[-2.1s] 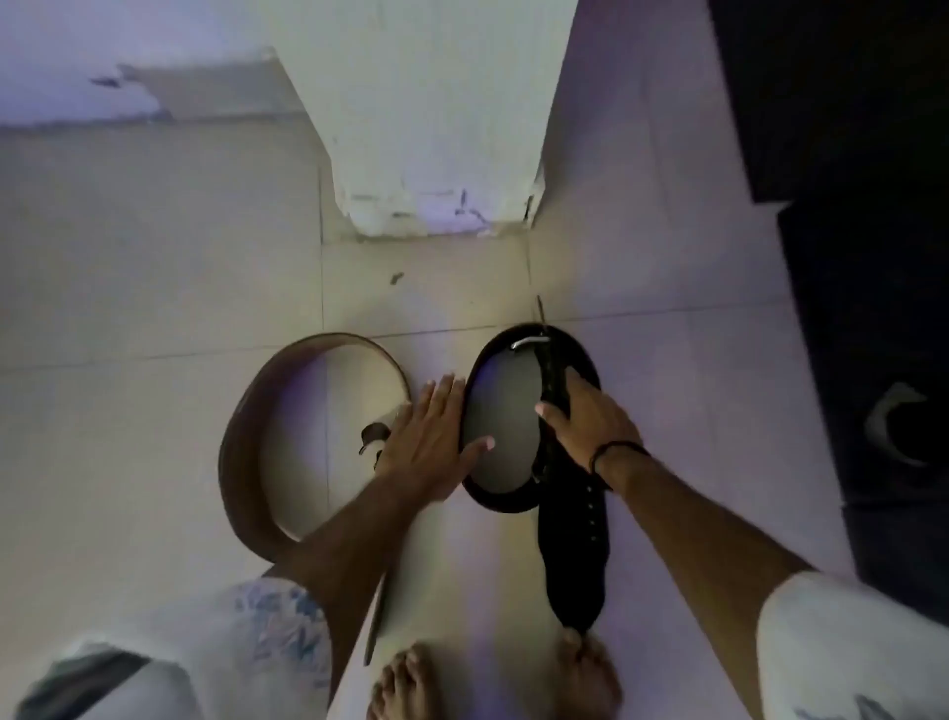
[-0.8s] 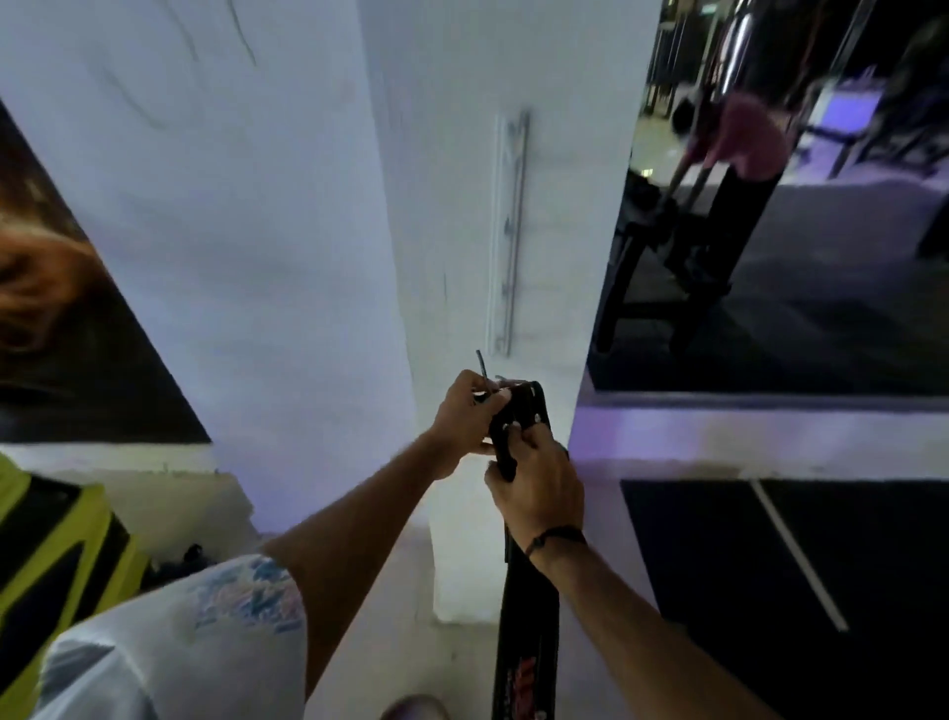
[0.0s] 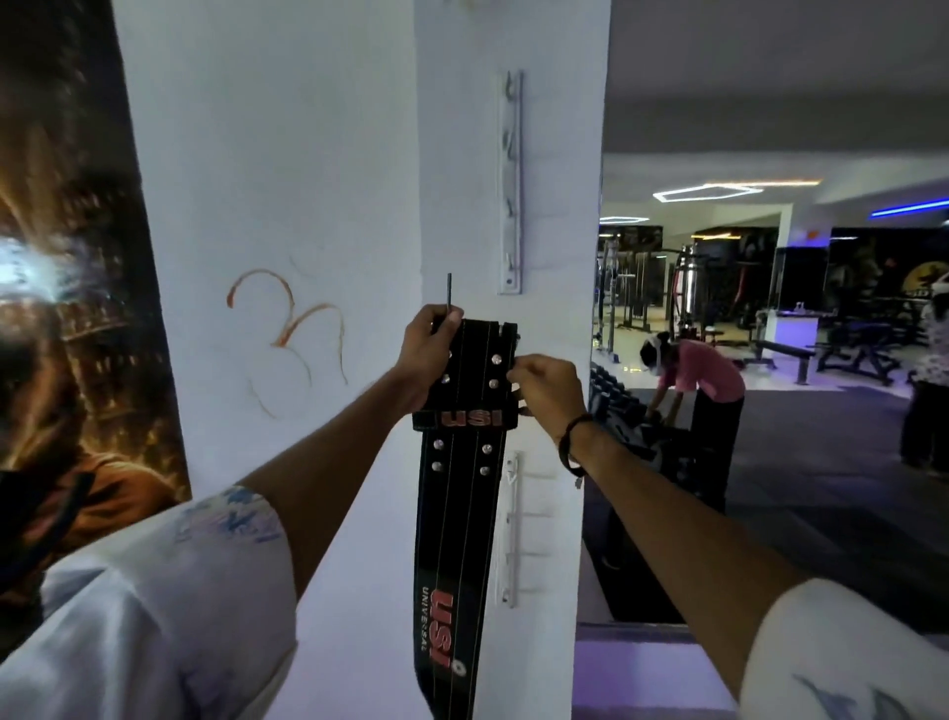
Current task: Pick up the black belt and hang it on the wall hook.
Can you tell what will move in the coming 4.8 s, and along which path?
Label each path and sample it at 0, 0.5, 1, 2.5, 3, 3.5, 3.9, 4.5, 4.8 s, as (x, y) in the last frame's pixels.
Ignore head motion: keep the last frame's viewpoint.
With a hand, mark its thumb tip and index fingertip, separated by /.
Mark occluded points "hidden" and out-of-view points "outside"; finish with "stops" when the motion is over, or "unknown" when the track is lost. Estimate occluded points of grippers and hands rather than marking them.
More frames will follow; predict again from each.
black USI weightlifting belt: (454, 572) (478, 539) (461, 529) (471, 512) (487, 483) (488, 500) (494, 484) (496, 444) (498, 465)
left hand: (457, 312)/(462, 315) (451, 252)/(456, 259) (451, 229)/(460, 231) (445, 227)/(446, 212) (469, 393)/(470, 379) (459, 307)/(461, 302) (466, 311)/(472, 324) (482, 376)/(482, 384) (444, 231)/(456, 205)
right hand: (509, 373)/(502, 375) (488, 358)/(490, 356) (485, 370)/(489, 398) (503, 277)/(500, 268) (512, 248)/(508, 237) (523, 258)/(517, 252) (520, 249)/(513, 239) (538, 210)/(532, 201) (525, 236)/(523, 222)

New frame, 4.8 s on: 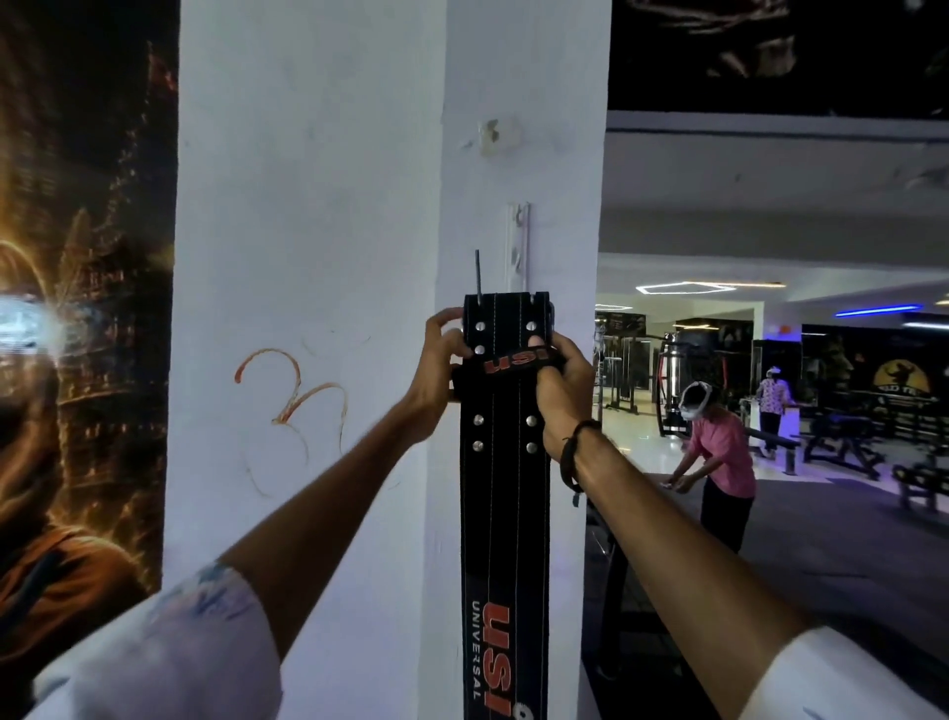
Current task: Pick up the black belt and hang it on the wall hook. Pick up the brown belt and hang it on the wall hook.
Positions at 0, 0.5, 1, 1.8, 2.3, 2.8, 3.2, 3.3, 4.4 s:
black USI weightlifting belt: (504, 564) (485, 603) (493, 576) (519, 578) (504, 590) (507, 599) stops
left hand: (466, 340)/(475, 316) (476, 364)/(474, 322) (488, 378)/(492, 357) (493, 387)/(499, 385) (499, 373)/(495, 383) (480, 464)/(470, 435) (461, 630)/(442, 587) (448, 712)/(429, 666) outside
right hand: (534, 344)/(532, 331) (524, 396)/(507, 356) (528, 376)/(544, 348) (533, 398)/(539, 375) (541, 405)/(538, 372) (518, 459)/(527, 424) (506, 662)/(509, 622) outside/(503, 698) outside

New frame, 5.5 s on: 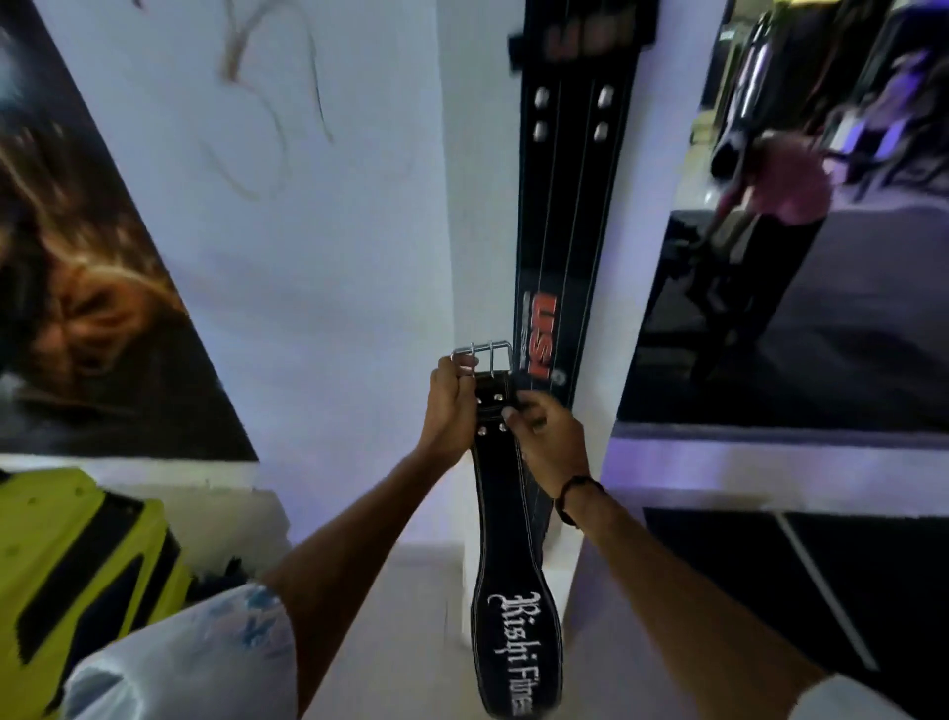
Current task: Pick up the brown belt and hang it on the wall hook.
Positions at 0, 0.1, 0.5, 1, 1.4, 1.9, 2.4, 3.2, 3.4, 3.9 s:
brown and black Rishi Fitness belt: (516, 631) (538, 590) hidden hidden hidden hidden hidden hidden hidden hidden
left hand: (464, 378)/(476, 370) (480, 316)/(495, 308) (553, 11)/(570, 22) outside outside outside unknown
right hand: (505, 412)/(511, 398) (521, 355)/(528, 340) (599, 67)/(595, 94) outside outside outside outside outside outside outside

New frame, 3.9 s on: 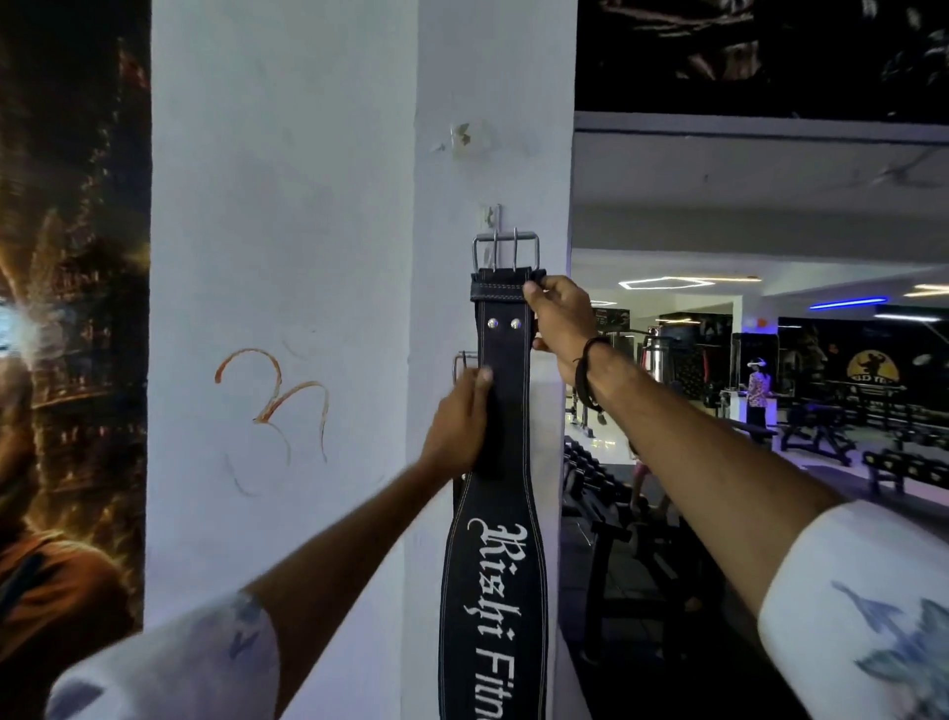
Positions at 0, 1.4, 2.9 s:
brown and black Rishi Fitness belt: (494, 609) (477, 572) (474, 567)
left hand: (488, 377)/(494, 390) (475, 336)/(480, 320) (469, 339)/(474, 324)
right hand: (532, 282)/(534, 283) (507, 338)/(491, 318) (504, 347)/(499, 326)

